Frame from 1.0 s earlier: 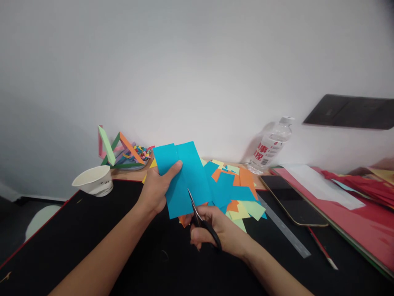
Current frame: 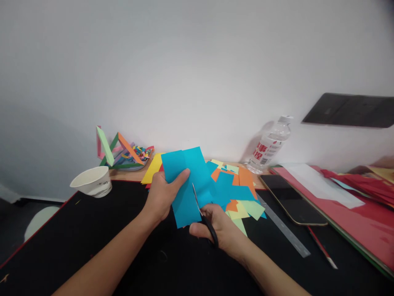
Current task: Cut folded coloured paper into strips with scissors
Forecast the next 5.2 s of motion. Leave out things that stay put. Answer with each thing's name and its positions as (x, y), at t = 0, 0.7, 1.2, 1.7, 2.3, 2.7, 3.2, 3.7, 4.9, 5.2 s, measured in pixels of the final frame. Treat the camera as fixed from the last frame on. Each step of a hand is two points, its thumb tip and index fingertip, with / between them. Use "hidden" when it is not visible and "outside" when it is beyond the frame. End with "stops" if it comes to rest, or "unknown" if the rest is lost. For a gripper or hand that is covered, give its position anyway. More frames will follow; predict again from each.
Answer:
black-handled scissors: (201, 213) (201, 213) (200, 212) (200, 212) (209, 203) (208, 202) (215, 194) (197, 213) stops
blue paper sheet: (184, 186) (184, 186) (184, 187) (183, 186) (178, 179) (181, 181) (181, 188) (176, 182) (185, 189) (185, 189)
left hand: (192, 170)/(188, 169) (191, 169)/(187, 170) (192, 171)/(188, 172) (190, 170)/(186, 171) (185, 165)/(181, 165) (188, 168)/(183, 171) (191, 175)/(188, 172) (184, 163)/(179, 164) (193, 172)/(186, 180) (192, 173)/(186, 178)
right hand: (186, 235)/(199, 231) (183, 228)/(198, 233) (181, 231)/(203, 231) (183, 231)/(199, 233) (196, 215)/(190, 194) (195, 215)/(192, 200) (203, 191)/(204, 184) (187, 241)/(190, 222) (183, 244)/(186, 219) (181, 239)/(186, 220)

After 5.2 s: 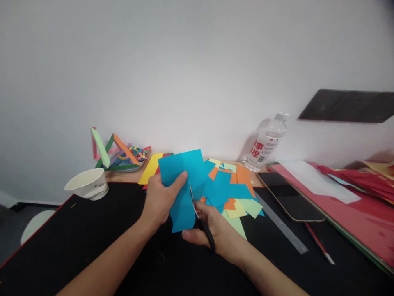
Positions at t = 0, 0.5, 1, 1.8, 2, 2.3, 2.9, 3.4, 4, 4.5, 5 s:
black-handled scissors: (196, 213) (196, 213) (196, 212) (196, 212) (197, 212) (197, 212) (198, 212) (199, 211) (200, 211) (200, 210) (209, 197)
left hand: (188, 173)/(182, 178) (187, 172)/(182, 177) (186, 171)/(181, 173) (187, 170)/(181, 171) (186, 170)/(180, 171) (186, 169)/(180, 170) (189, 172)/(183, 176) (190, 173)/(186, 177) (189, 173)/(184, 179) (189, 172)/(186, 176) (186, 167)/(190, 175)
right hand: (177, 241)/(183, 220) (175, 240)/(183, 223) (176, 233)/(182, 223) (177, 230)/(188, 224) (177, 232)/(189, 225) (177, 231)/(188, 225) (177, 232)/(187, 221) (178, 229)/(187, 220) (178, 228)/(188, 221) (177, 227)/(188, 221) (192, 200)/(199, 203)

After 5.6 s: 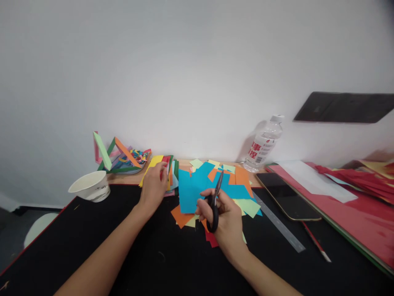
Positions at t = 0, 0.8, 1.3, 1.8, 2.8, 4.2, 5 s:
black-handled scissors: (215, 198) (212, 196) (220, 189) (219, 191) (227, 189) (192, 213) (192, 213)
folded yellow paper: (153, 164) (156, 163) (192, 165) (199, 182) (198, 188) (170, 165) (175, 169)
left hand: (165, 169)/(167, 164) (155, 174)/(150, 160) (187, 176)/(176, 159) (202, 196)/(197, 180) (205, 197)/(202, 188) (178, 165)/(173, 160) (185, 170)/(179, 163)
right hand: (196, 199)/(202, 197) (195, 195)/(200, 197) (204, 187)/(211, 179) (197, 194)/(207, 177) (209, 185)/(215, 187) (177, 231)/(182, 218) (178, 228)/(182, 217)

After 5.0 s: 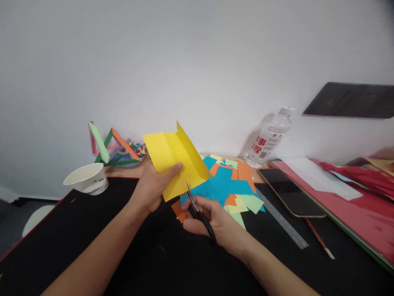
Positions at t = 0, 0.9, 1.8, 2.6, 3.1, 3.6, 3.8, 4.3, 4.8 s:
right hand: (180, 225)/(184, 213) (178, 234)/(183, 215) (179, 237)/(186, 218) (179, 235)/(185, 217) (178, 238)/(185, 217) (176, 237)/(186, 219) (176, 234)/(187, 218) (177, 230)/(188, 220) (176, 233)/(185, 215)

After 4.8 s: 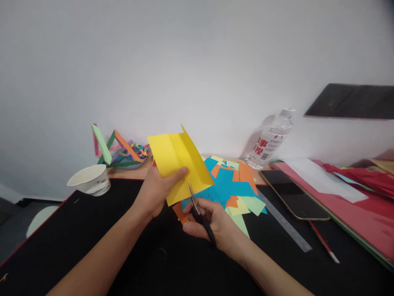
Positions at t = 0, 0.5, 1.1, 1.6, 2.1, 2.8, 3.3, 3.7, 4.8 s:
folded yellow paper: (182, 165) (182, 165) (182, 164) (181, 165) (183, 170) (184, 170) (184, 170) (184, 170) (189, 172)
right hand: (178, 234)/(187, 216) (180, 231)/(189, 219) (179, 225)/(189, 220) (180, 225)/(188, 220) (182, 228)/(183, 216) (181, 225)/(186, 217) (179, 224)/(188, 219) (180, 223)/(189, 221) (183, 221)/(186, 220)

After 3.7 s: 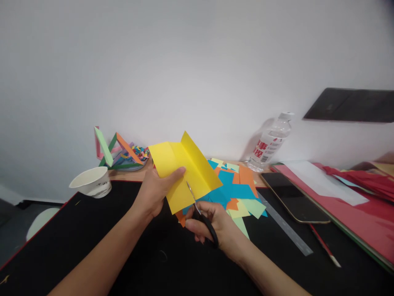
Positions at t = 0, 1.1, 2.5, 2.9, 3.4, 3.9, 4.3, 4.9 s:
folded yellow paper: (184, 172) (189, 175) (189, 175) (184, 176) (188, 181) (190, 182) (190, 182) (177, 165)
left hand: (190, 168)/(182, 160) (193, 171)/(190, 164) (191, 166)/(190, 166) (181, 161)/(178, 163) (188, 166)/(181, 159) (189, 167)/(185, 162) (189, 166)/(185, 162) (175, 155)/(175, 159)
right hand: (180, 225)/(189, 223) (183, 223)/(186, 222) (184, 221)/(187, 225) (180, 227)/(188, 224) (186, 236)/(182, 203) (181, 231)/(182, 213) (180, 229)/(189, 220) (182, 230)/(186, 216)

